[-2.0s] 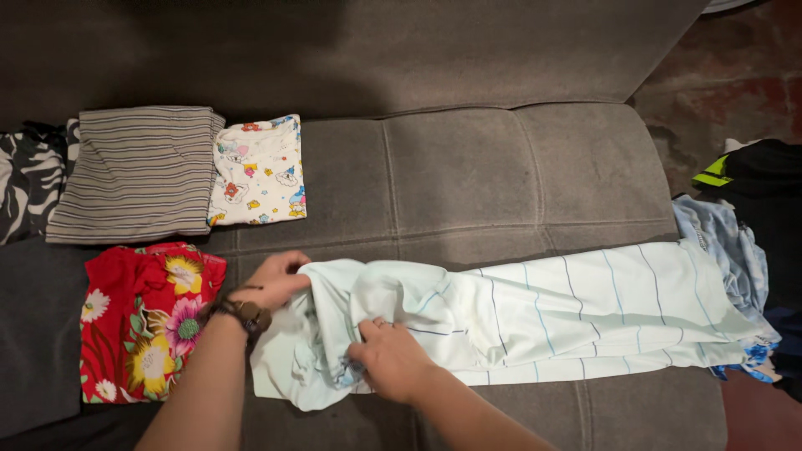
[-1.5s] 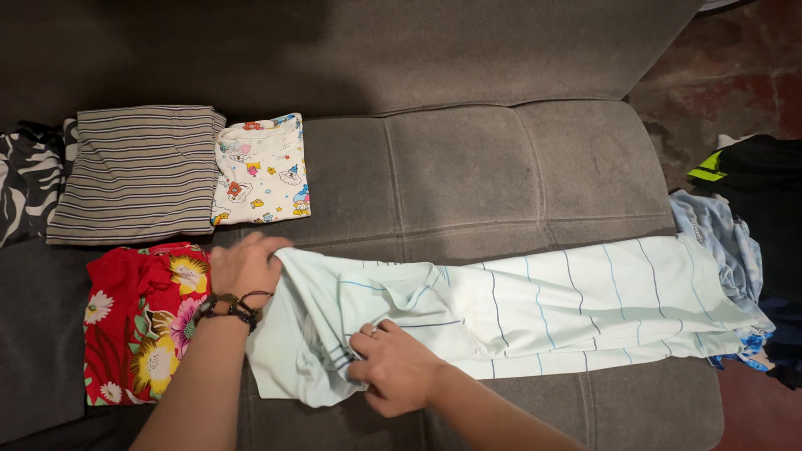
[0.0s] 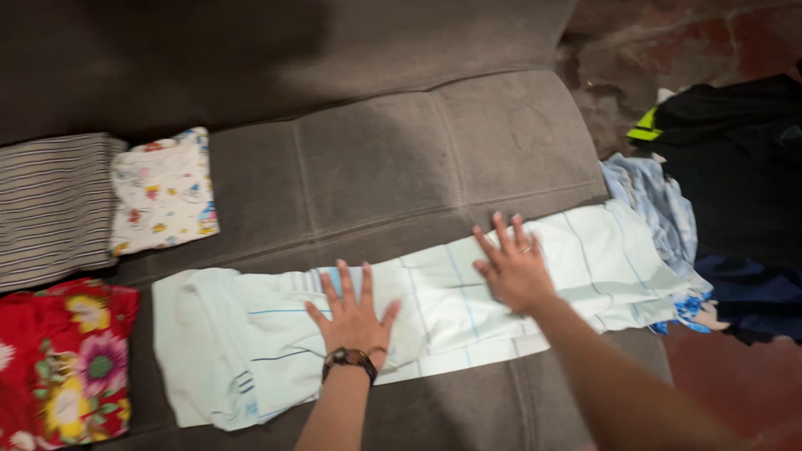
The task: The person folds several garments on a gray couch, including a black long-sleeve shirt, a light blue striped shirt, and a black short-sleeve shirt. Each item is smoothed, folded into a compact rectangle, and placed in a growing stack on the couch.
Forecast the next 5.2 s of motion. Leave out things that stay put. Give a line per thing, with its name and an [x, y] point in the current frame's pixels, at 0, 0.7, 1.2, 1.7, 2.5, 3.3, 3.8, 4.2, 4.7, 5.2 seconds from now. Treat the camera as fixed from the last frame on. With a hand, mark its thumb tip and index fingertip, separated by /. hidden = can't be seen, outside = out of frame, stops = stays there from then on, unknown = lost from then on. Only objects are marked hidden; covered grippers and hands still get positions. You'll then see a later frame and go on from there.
light blue striped shirt: [420, 313] [418, 312] [382, 321] [331, 330] [261, 349] [233, 350] outside outside hidden outside
left hand: [397, 298]/[361, 262] [413, 298]/[360, 265] [464, 283]/[453, 271] [297, 336]/[298, 312] [337, 340]/[315, 298] [251, 291]/[239, 210] outside unknown
right hand: [477, 266]/[477, 230] [595, 263]/[613, 227] [581, 254]/[583, 244] [367, 230]/[377, 223] [327, 323]/[330, 283] [315, 305]/[279, 277] [7, 360]/outside unknown

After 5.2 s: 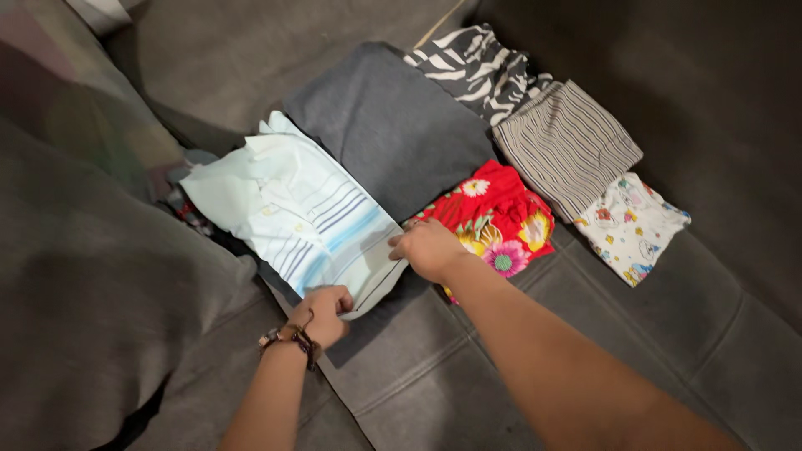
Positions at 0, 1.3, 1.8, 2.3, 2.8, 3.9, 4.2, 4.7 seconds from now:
light blue striped shirt: [301, 219] [317, 252] hidden hidden hidden hidden hidden hidden
left hand: [342, 326]/[345, 309] [347, 277]/[327, 243] outside outside unknown
right hand: [414, 255]/[395, 258] [411, 332]/[410, 301] outside outside outside unknown

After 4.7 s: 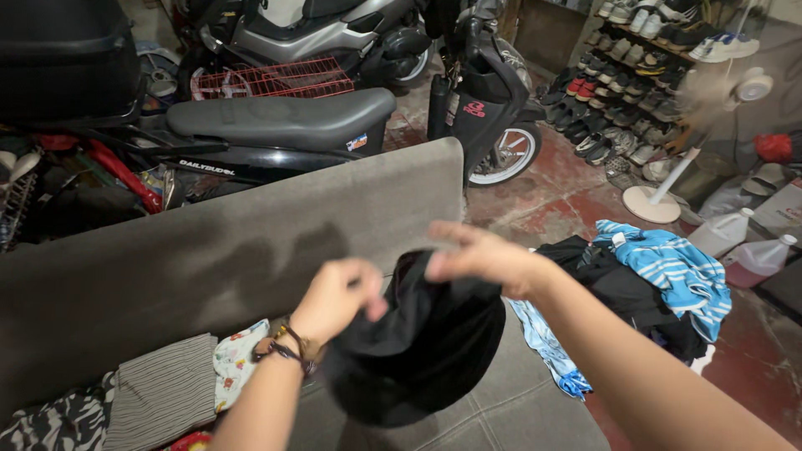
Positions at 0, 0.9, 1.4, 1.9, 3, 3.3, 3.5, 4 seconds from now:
black short-sleeve shirt: [420, 345] [428, 270] [443, 305] [417, 279] [437, 322] [431, 303] [418, 292] [430, 315]
left hand: [366, 273]/[370, 270] [388, 238]/[385, 231] [379, 251]/[378, 245] [392, 291]/[371, 275] [399, 292]/[396, 273] [419, 242]/[423, 245] [370, 231]/[379, 230] [386, 280]/[377, 268]
right hand: [443, 285]/[426, 257] [414, 210]/[395, 208] [421, 225]/[408, 238] [414, 228]/[397, 228] [435, 291]/[438, 262] [411, 269]/[399, 277] [404, 260]/[381, 290] [411, 256]/[407, 250]

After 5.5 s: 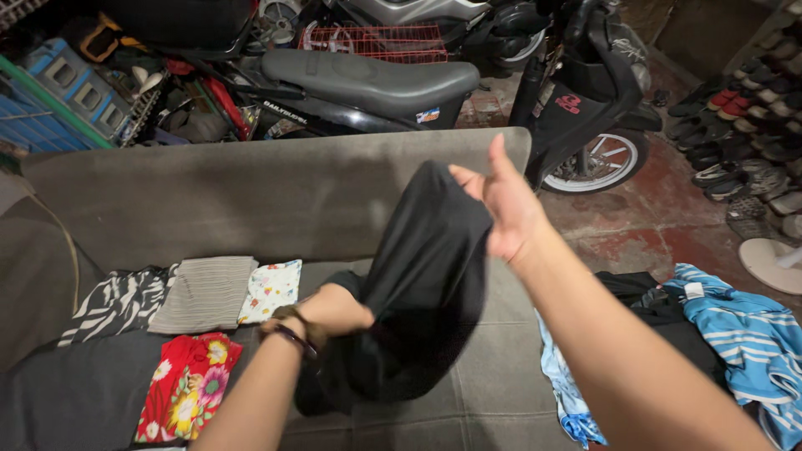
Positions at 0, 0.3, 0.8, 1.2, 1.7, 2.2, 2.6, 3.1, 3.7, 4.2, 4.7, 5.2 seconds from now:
black short-sleeve shirt: [414, 294] [402, 311] [418, 302] [376, 285] [371, 267] [354, 235] [375, 222] [373, 184] [352, 145] [348, 202] [317, 212] [316, 258]
left hand: [373, 306]/[354, 306] [378, 236]/[397, 246] [433, 251]/[443, 249] [295, 229]/[317, 240] [327, 183]/[354, 183] [273, 171]/[270, 167] [227, 215]/[205, 227] [110, 86]/[103, 72] [61, 53]/[65, 36] [50, 123]/[68, 111] outside [303, 50]/[306, 46]
right hand: [469, 161]/[431, 192] [423, 243]/[413, 256] [406, 239]/[384, 257] [454, 184]/[447, 189] [358, 242]/[355, 240] [431, 152]/[431, 164] [546, 56]/[529, 61] outside/[577, 5] outside [572, 41]/[563, 39] [516, 65]/[510, 66] [384, 184]/[383, 200]

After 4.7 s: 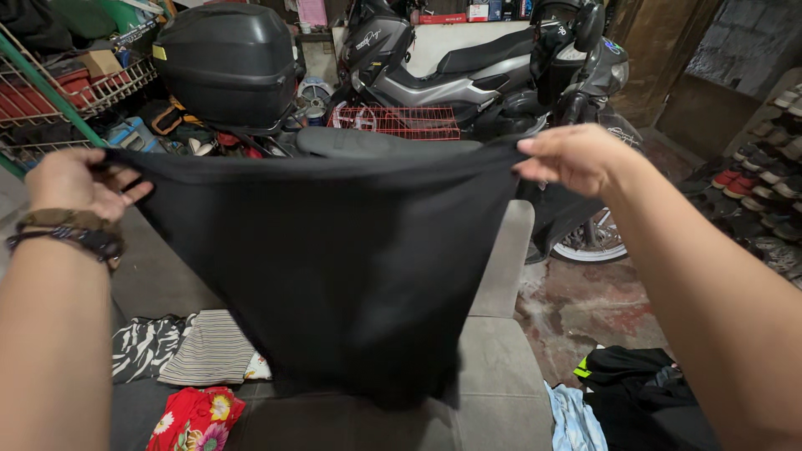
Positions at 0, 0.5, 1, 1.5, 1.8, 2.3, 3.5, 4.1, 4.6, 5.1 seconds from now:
black short-sleeve shirt: [351, 263] [349, 304] [462, 274] [485, 256] [443, 337] [422, 335] [420, 282] [390, 240] [428, 370] [416, 391]
left hand: [97, 153]/[101, 152] [360, 132]/[360, 128] [425, 206]/[420, 173] [356, 287]/[352, 284] [416, 269]/[420, 270] [431, 274]/[425, 246] [200, 252]/[178, 243] [189, 201]/[188, 186] [273, 450]/[268, 422] [304, 424]/[294, 410]
right hand: [532, 150]/[527, 150] [415, 242]/[413, 256] [522, 52]/[492, 61] [635, 36]/[652, 34] [461, 228]/[462, 253] [451, 234]/[453, 240] [653, 197]/[643, 198] [660, 159]/[657, 162] [630, 386]/[635, 395] [560, 391]/[562, 387]

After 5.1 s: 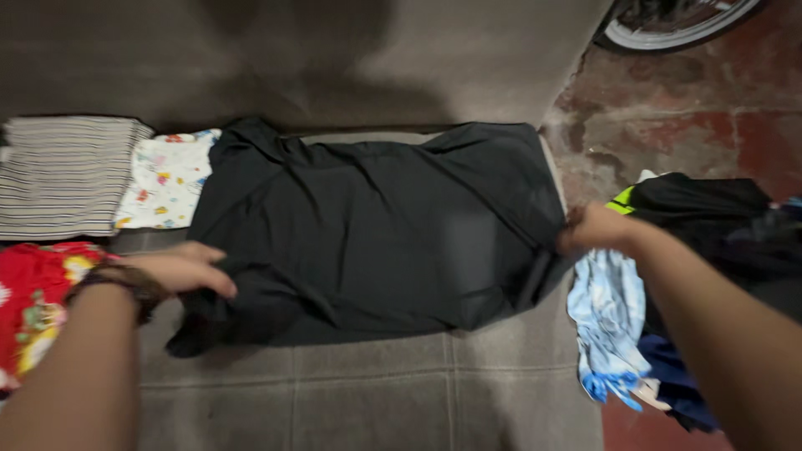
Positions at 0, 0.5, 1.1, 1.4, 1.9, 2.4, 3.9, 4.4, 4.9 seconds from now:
black short-sleeve shirt: [382, 236] [381, 237] [350, 142] [370, 168] [360, 205] [366, 198] [376, 251] [380, 240] [383, 247]
left hand: [232, 275]/[222, 253] [218, 306]/[188, 307] [43, 190]/[43, 187] [49, 229]/[64, 254] [44, 233]/[56, 253] [99, 254]/[103, 272] [245, 293]/[235, 282] [215, 236]/[257, 255] [239, 255]/[238, 236]
right hand: [568, 241]/[568, 233] [536, 249]/[558, 228] [678, 67]/[672, 81] [646, 178]/[672, 178] [675, 139]/[698, 133] [628, 196]/[658, 172] [416, 254]/[418, 223] [289, 232]/[286, 220] [340, 252]/[333, 218]

